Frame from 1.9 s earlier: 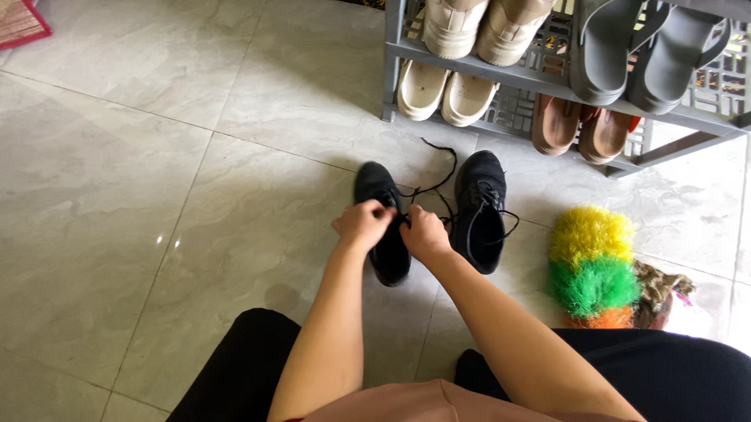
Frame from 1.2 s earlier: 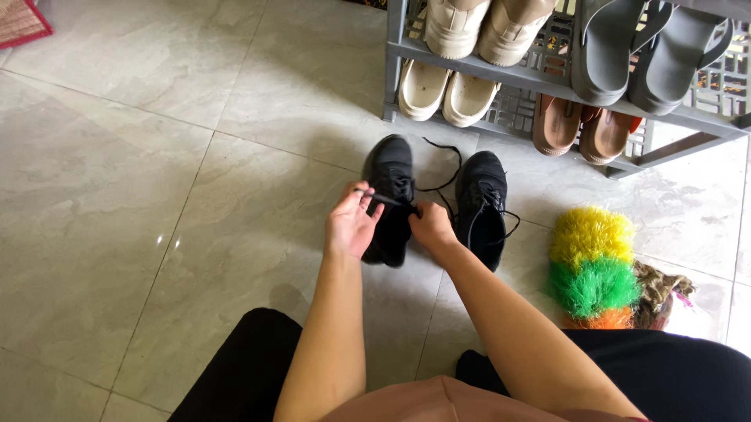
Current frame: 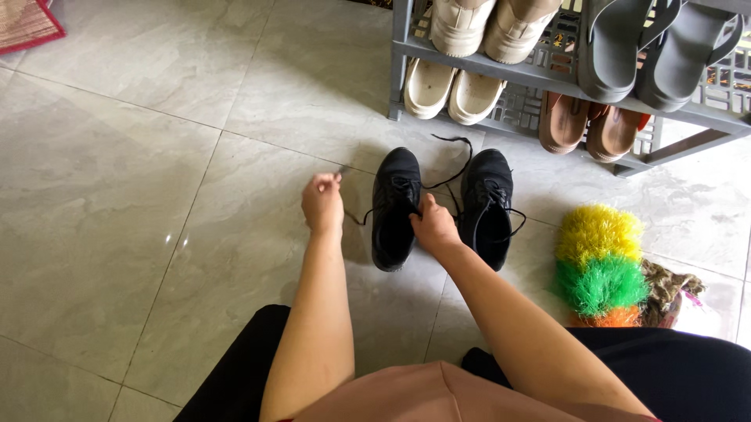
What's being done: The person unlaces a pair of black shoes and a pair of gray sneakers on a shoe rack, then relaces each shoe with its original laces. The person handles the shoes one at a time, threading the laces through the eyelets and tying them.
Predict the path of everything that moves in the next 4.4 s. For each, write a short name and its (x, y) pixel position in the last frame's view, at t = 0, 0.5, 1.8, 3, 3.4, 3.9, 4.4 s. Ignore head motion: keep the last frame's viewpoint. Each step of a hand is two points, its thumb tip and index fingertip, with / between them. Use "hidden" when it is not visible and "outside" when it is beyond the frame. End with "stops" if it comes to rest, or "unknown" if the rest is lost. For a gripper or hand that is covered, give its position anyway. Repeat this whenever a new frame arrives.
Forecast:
black shoe: (395, 207) (393, 206) (393, 200) (384, 196) (381, 196) (377, 177) (409, 150)
black shoelace: (399, 193) (402, 188) (405, 182) (403, 184) (405, 161) (397, 156) (409, 106)
left hand: (339, 180)/(339, 177) (385, 217)/(376, 205) (381, 206)/(373, 199) (381, 193)/(372, 182) (363, 188)/(358, 178) (361, 169)/(354, 158) (395, 120)/(391, 125)
right hand: (413, 216)/(426, 205) (397, 203)/(401, 198) (415, 176)/(411, 178) (401, 176)/(407, 189) (432, 127)/(432, 141) (405, 139)/(419, 118) (423, 118)/(421, 97)

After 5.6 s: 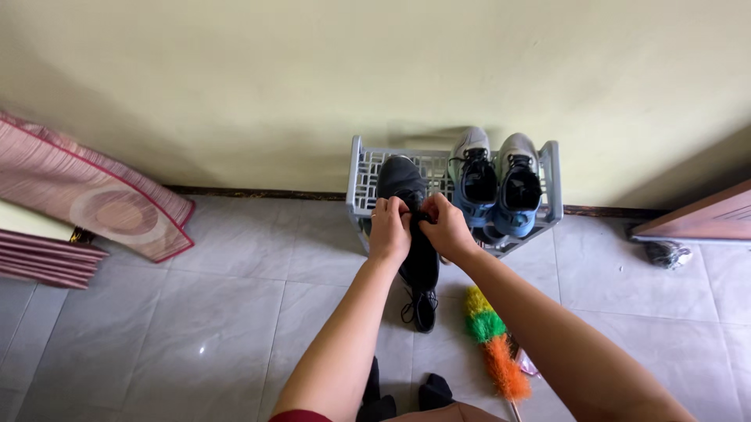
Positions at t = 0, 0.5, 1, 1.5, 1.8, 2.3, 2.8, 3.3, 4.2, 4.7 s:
black shoe: (410, 220) (421, 211) (444, 191) (462, 184) (462, 185) (474, 189) (467, 184) (456, 184) (445, 183) (397, 204)
black shoelace: (411, 202) (429, 191) (442, 175) (449, 152) (447, 183) (483, 169) (475, 173) (463, 169) (440, 166) (398, 192)
left hand: (408, 215)/(403, 209) (425, 197)/(422, 192) (425, 182)/(423, 185) (405, 146)/(412, 153) (425, 195)/(423, 195) (480, 170)/(480, 179) (475, 180)/(465, 178) (468, 171)/(471, 174) (416, 159)/(417, 167) (406, 207)/(403, 206)
right hand: (423, 223)/(427, 209) (441, 205)/(447, 190) (464, 187)/(470, 173) (483, 186)/(491, 169) (479, 188)/(489, 168) (478, 192)/(495, 175) (476, 189)/(493, 173) (472, 187)/(480, 174) (462, 185)/(470, 171) (407, 211)/(414, 201)

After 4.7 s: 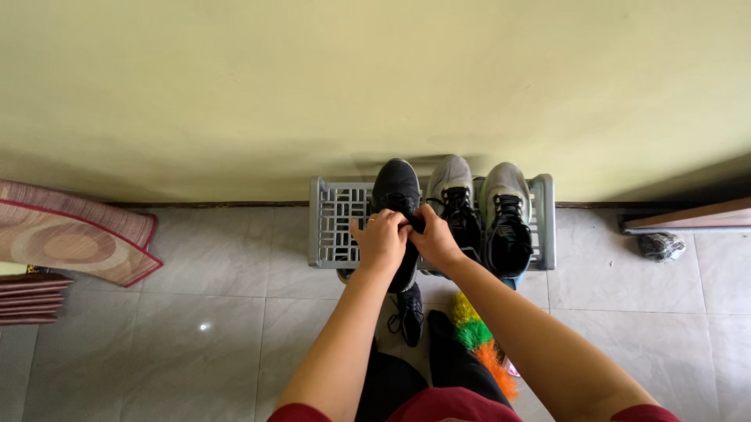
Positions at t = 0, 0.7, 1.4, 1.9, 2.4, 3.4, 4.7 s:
black shoelace: (399, 209) (398, 216) (382, 217) (383, 216) (391, 219) (391, 219) (388, 212)
left hand: (406, 227)/(403, 224) (396, 228)/(395, 229) (354, 208)/(355, 213) (396, 229)/(381, 219) (400, 228)/(400, 222) (393, 223)/(387, 225) (393, 214)/(395, 214)

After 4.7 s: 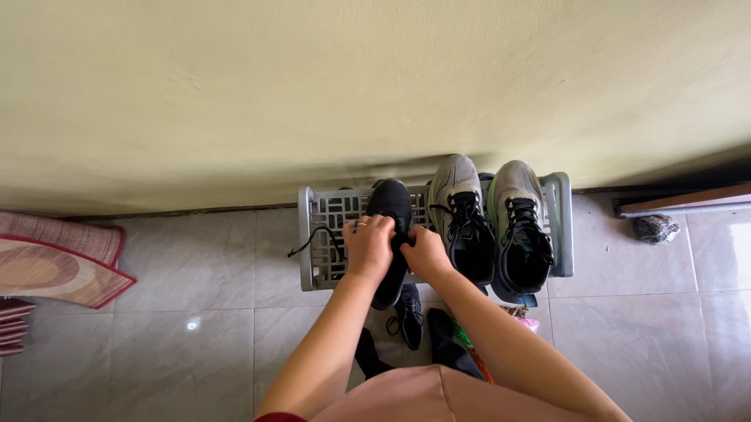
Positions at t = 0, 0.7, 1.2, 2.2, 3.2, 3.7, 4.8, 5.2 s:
black shoe: (390, 240) (386, 243) (387, 241) (392, 247) (376, 245) (376, 248) (375, 252) (377, 257)
black shoelace: (381, 226) (369, 233) (376, 225) (379, 229) (415, 219) (410, 228) (380, 232) (382, 235)
left hand: (387, 228)/(389, 228) (344, 233)/(326, 218) (373, 237)/(368, 231) (384, 240)/(379, 235) (356, 244)/(353, 238) (356, 245)/(353, 240) (360, 249)/(351, 245) (362, 251)/(353, 249)
right hand: (404, 245)/(408, 241) (401, 243)/(409, 235) (387, 227)/(387, 224) (393, 216)/(398, 229) (503, 177)/(495, 196) (476, 197)/(469, 208) (370, 244)/(370, 244) (392, 236)/(388, 233)

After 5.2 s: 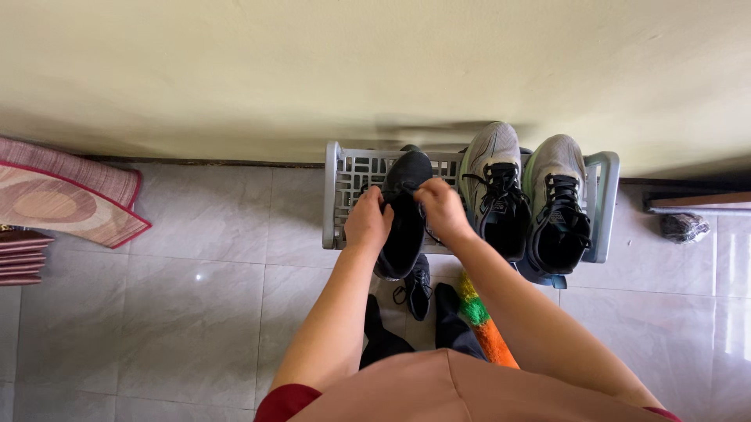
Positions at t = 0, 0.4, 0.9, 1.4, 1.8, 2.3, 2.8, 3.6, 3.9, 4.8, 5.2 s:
black shoe: (402, 213) (404, 213) (404, 211) (408, 214) (410, 215) (417, 207) (410, 200) (404, 209) stops
black shoelace: (411, 192) (411, 191) (406, 189) (419, 200) (411, 196) (432, 188) (437, 195) (439, 180) (434, 193) (438, 179) (410, 180)
left hand: (388, 206)/(379, 203) (392, 217)/(382, 207) (389, 212)/(386, 203) (391, 218)/(388, 200) (393, 217)/(388, 202) (393, 206)/(384, 190) (387, 200)/(379, 182) (379, 208)/(370, 190) (376, 203)/(368, 188) (386, 215)/(376, 197) (385, 226)/(373, 204)
right hand: (421, 193)/(417, 191) (426, 191)/(424, 183) (413, 187)/(410, 183) (419, 189)/(418, 193) (416, 194)/(412, 192) (435, 184)/(432, 190) (434, 162)/(430, 171) (455, 157)/(449, 177) (452, 179)/(446, 197) (447, 176)/(448, 172) (406, 185)/(405, 182)

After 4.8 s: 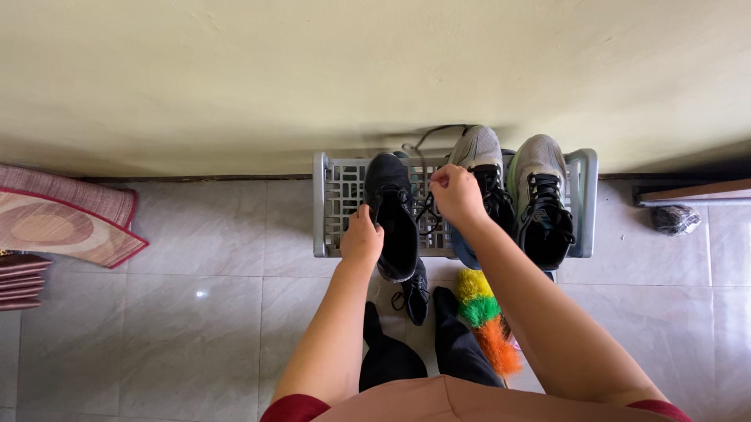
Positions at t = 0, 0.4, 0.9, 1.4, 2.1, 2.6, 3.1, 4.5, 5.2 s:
black shoelace: (424, 188) (398, 189) (412, 199) (417, 196) (418, 207) (413, 199) (423, 190) (420, 176) (400, 179)
left hand: (376, 225)/(365, 208) (376, 236)/(363, 215) (378, 240)/(368, 215) (377, 242)/(365, 214) (376, 235)/(372, 218) (364, 238)/(356, 216) (391, 204)/(384, 185) (399, 196)/(387, 194) (363, 163)/(365, 161)
right hand: (432, 184)/(433, 180) (394, 194)/(393, 192) (411, 190)/(403, 188) (418, 185)/(416, 184) (412, 195)/(413, 200) (453, 131)/(449, 142) (452, 125)/(451, 126) (421, 209)/(425, 213) (429, 211)/(433, 227)

